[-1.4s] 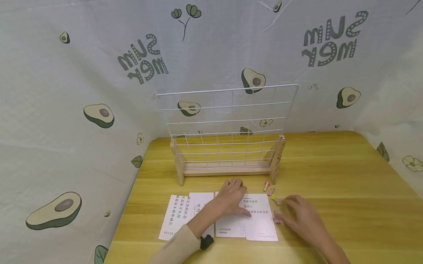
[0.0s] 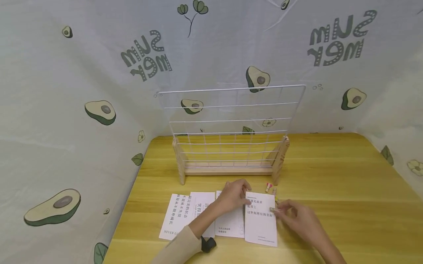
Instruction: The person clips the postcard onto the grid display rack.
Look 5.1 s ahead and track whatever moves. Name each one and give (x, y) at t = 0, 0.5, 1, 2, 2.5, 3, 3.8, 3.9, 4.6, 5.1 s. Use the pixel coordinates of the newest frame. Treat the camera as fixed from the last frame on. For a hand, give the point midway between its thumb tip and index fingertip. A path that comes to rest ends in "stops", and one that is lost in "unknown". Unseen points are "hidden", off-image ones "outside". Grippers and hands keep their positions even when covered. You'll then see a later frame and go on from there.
white postcard with three small lines of text: (260, 219) (257, 214) (239, 199) (205, 154) (204, 128) (201, 117) (203, 115) stops
wooden clip with pink heart: (274, 210) (269, 199) (261, 190) (236, 168) (229, 144) (229, 127) (227, 118) (226, 117) stops
left hand: (260, 198) (253, 191) (233, 178) (197, 139) (193, 111) (191, 99) (191, 95) stops
right hand: (284, 213) (280, 203) (273, 195) (245, 172) (239, 146) (239, 129) (237, 119) (237, 119) (232, 118) (232, 117)

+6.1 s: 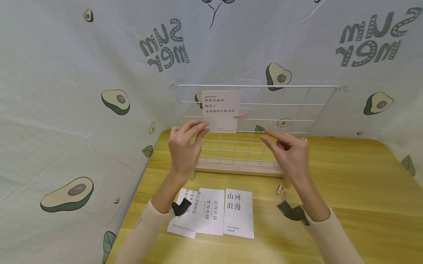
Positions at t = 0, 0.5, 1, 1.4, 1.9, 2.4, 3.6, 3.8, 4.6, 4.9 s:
white postcard with four large characters: (239, 213) (239, 213) (239, 213) (240, 214) (242, 213) (242, 212) (251, 197) (255, 182) (278, 134) (283, 118)
wooden clip with yellow heart: (288, 205) (288, 205) (288, 205) (290, 206) (291, 201) (293, 197) (285, 192) (285, 191) stops
left hand: (216, 125) (232, 171) (242, 195) (243, 200) (243, 200) (243, 192) (246, 176) (248, 162) (271, 113) (276, 98)
right hand: (273, 136) (288, 174) (298, 201) (300, 209) (302, 205) (304, 200) (294, 194) stops

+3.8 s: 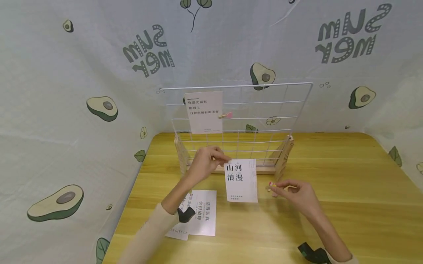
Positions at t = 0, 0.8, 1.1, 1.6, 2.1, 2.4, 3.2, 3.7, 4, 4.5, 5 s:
white postcard with four large characters: (241, 180) (258, 132) (261, 116) (262, 111) stops
wooden clip with yellow heart: (272, 188) (274, 186) (274, 186) (273, 183) (284, 150) (290, 127) (283, 115) stops
left hand: (235, 161) (252, 112) (255, 97) (256, 90) (258, 90) (259, 89) (259, 88) (259, 87) (259, 86) (252, 118) (224, 170)
right hand: (283, 189) (284, 188) (284, 188) (284, 185) (298, 155) (304, 131) (296, 116) (296, 115) (295, 116) (305, 137) (293, 179)

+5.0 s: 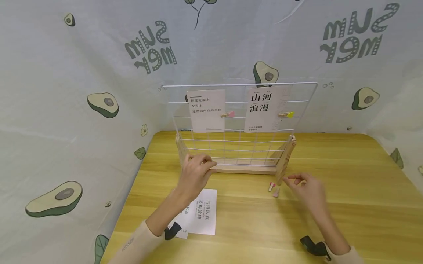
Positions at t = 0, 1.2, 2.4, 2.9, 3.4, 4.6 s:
white postcard with two centered lines of text: (203, 212) (204, 212) (210, 209) (207, 201) (209, 198) (211, 157)
left hand: (226, 169) (212, 203) (215, 188) (207, 182) (204, 182) (197, 164)
right hand: (295, 180) (287, 198) (285, 197) (285, 193) (284, 193) (281, 195)

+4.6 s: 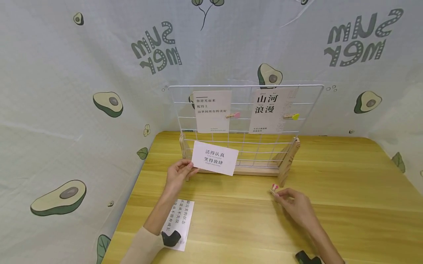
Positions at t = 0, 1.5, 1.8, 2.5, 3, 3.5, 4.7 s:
white postcard with two centered lines of text: (215, 158) (215, 153) (215, 153) (214, 151) stops
wooden clip with pale pink heart: (275, 193) (235, 144) (233, 143) (230, 142) stops
left hand: (200, 164) (203, 162) (203, 162) (204, 161) (204, 158) (205, 158) (195, 192)
right hand: (284, 196) (243, 145) (240, 144) (237, 143) (237, 141) (236, 139) (283, 184)

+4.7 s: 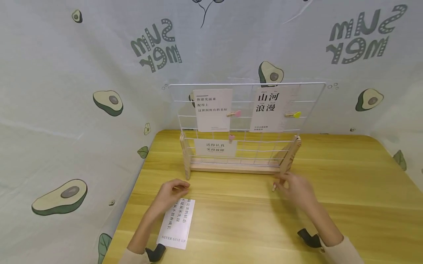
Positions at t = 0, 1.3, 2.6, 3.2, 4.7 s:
white postcard with three text lines and NEVER GIVE UP: (176, 223) (183, 223) (198, 212) (218, 195) (266, 153)
wooden clip with hot pink heart: (274, 187) (273, 193) (269, 197) (268, 196) (265, 202)
left hand: (195, 190) (187, 209) (188, 200) (203, 192) (252, 162)
right hand: (284, 182) (280, 195) (278, 201) (278, 200) (275, 204)

